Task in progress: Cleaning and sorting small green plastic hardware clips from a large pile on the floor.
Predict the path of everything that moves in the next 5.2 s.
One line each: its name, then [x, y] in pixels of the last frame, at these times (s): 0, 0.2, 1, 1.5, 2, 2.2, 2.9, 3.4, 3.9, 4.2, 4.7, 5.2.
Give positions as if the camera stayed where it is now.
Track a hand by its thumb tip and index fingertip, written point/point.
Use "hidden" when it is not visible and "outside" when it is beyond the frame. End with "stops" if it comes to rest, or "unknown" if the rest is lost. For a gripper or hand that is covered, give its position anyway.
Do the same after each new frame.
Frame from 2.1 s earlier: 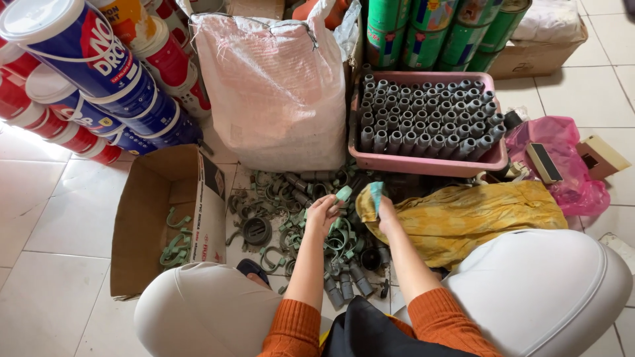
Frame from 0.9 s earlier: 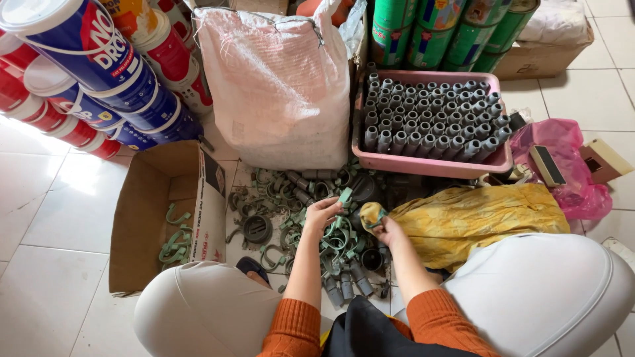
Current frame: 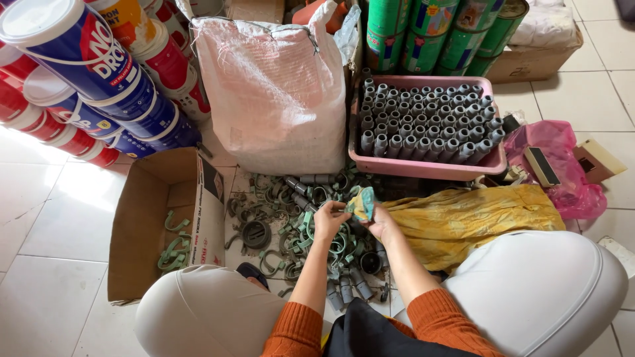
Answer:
green plastic clip: [348, 208] [350, 200] [353, 209] [359, 214] [352, 209] [349, 207] [354, 207] [360, 213] [357, 208] [364, 210] [358, 218] [360, 211]
left hand: [349, 215]/[343, 205] [351, 210]/[346, 202] [353, 217]/[351, 209] [363, 222]/[356, 212] [356, 218]/[351, 211] [356, 220]/[354, 214] [358, 219]/[357, 215] [363, 228]/[360, 221] [357, 218]/[359, 221] [362, 222]/[364, 222] [358, 227]/[358, 227] [360, 217]/[364, 216]
right hand: [361, 200]/[360, 202] [354, 205]/[354, 204] [354, 202]/[356, 202] [369, 198]/[366, 204] [367, 196]/[366, 202] [351, 200]/[349, 196] [354, 201]/[353, 194] [363, 201]/[365, 196] [359, 201]/[357, 199] [391, 203]/[390, 204] [363, 205]/[362, 200] [373, 196]/[367, 201]

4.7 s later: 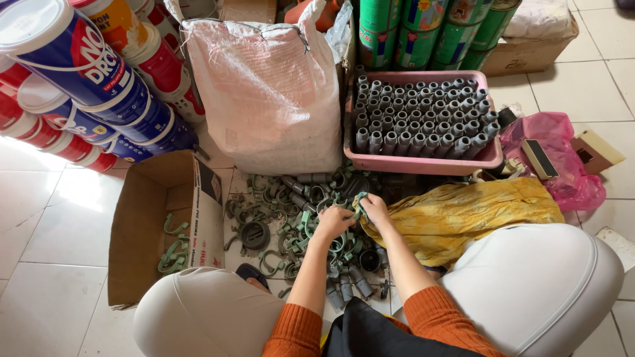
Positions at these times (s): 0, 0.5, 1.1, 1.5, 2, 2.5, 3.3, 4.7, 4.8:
green plastic clip: [355, 211] [357, 204] [347, 195] [355, 199] [336, 194] [339, 195] [340, 200] [365, 199] [360, 201]
left hand: [355, 220]/[355, 220] [357, 209]/[360, 209] [338, 200]/[346, 206] [348, 207]/[348, 201] [322, 202]/[331, 201] [328, 197]/[335, 192] [335, 200]/[332, 187] [355, 215]/[351, 205] [350, 213]/[350, 209]
right hand: [360, 199]/[359, 194] [370, 190]/[363, 195] [360, 194]/[360, 187] [360, 197]/[363, 188] [360, 198]/[359, 191] [339, 215]/[337, 206] [343, 208]/[343, 198] [361, 206]/[364, 202] [357, 209]/[356, 205]

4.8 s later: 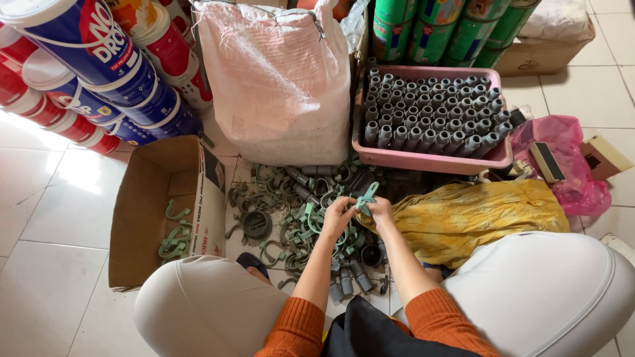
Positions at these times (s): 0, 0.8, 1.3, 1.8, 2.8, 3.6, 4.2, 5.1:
yellow cloth with teal corner: [469, 219] [475, 221] [469, 219] [469, 221] [478, 221] [484, 227] [471, 211] [471, 219]
green plastic clip: [366, 197] [363, 200] [272, 187] [169, 269] [169, 269] [169, 269] hidden hidden
left hand: [357, 208]/[358, 204] [360, 201]/[360, 204] [274, 190]/[272, 191] [277, 199]/[273, 195] [353, 165]/[352, 161] [359, 185]/[354, 178] [336, 216]/[326, 207] [318, 196]/[324, 201]
right hand: [364, 205]/[363, 201] [408, 219]/[408, 223] [382, 218]/[383, 218] [380, 206]/[385, 203] [367, 187]/[368, 183] [379, 198]/[382, 191] [382, 190]/[380, 189] [377, 200]/[375, 199]

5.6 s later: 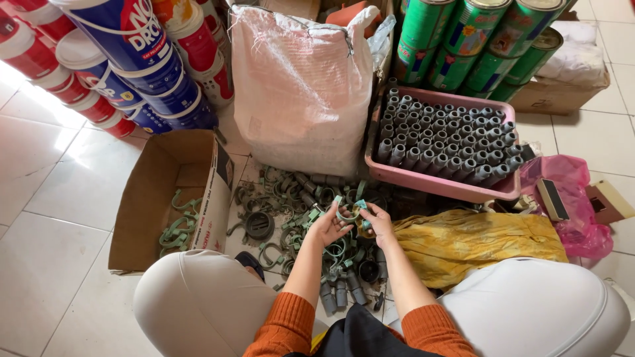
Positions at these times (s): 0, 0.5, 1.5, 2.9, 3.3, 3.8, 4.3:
green plastic clip: [339, 207] [345, 209] [350, 209] [358, 210] [357, 210] [359, 202] [349, 211]
left hand: [337, 200]/[345, 208] [352, 208]/[348, 209] [362, 212]/[350, 208] [354, 212]/[352, 216] [357, 213]/[354, 218] [357, 209]/[354, 210] [356, 214]/[345, 202]
right hand: [359, 210]/[362, 203] [362, 208]/[364, 203] [378, 199]/[374, 199] [381, 201]/[379, 199] [361, 208]/[359, 204] [367, 197]/[360, 204] [348, 227]/[352, 222]

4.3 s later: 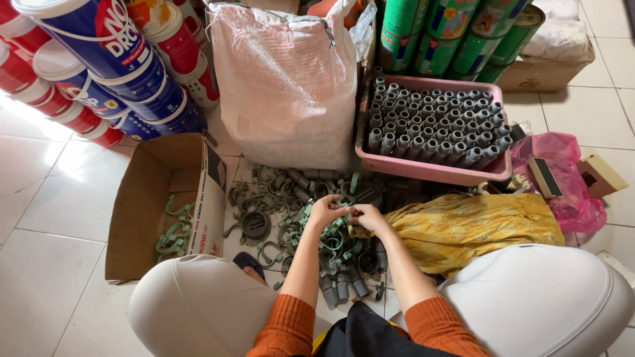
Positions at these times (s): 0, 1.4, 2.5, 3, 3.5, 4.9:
left hand: [351, 209]/[339, 198] [349, 201]/[344, 201] [360, 213]/[354, 204] [360, 216]/[355, 208] stops
right hand: [345, 222]/[348, 217] [381, 206]/[381, 206] [358, 198]/[360, 201] [361, 201]/[364, 204] [358, 201]/[360, 201] [360, 197]/[359, 194]

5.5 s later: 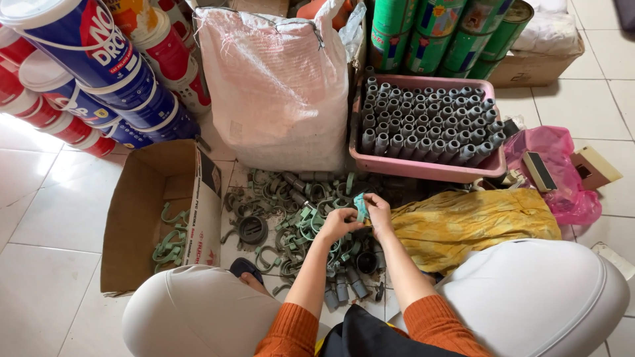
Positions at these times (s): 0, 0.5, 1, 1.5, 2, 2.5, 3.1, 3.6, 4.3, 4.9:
green plastic clip: [356, 212] [353, 214] [353, 215] [350, 214] [361, 216] [359, 206] [346, 199] [345, 198] [351, 212] [345, 204]
left hand: [363, 226]/[359, 220] [356, 224]/[352, 220] [359, 225]/[348, 227] [356, 225]/[347, 229] [359, 230]/[354, 229] [358, 209]/[359, 211] [342, 208]/[337, 204] [337, 201]/[337, 199] [349, 208]/[348, 208] [343, 215]/[341, 210]
right hand: [362, 201]/[360, 196] [358, 216]/[357, 208] [357, 207]/[354, 201] [354, 207]/[353, 202] [383, 206]/[381, 202] [366, 198]/[365, 198] [381, 192]/[378, 192] [357, 198]/[353, 201] [356, 207]/[356, 203] [375, 202]/[371, 205]

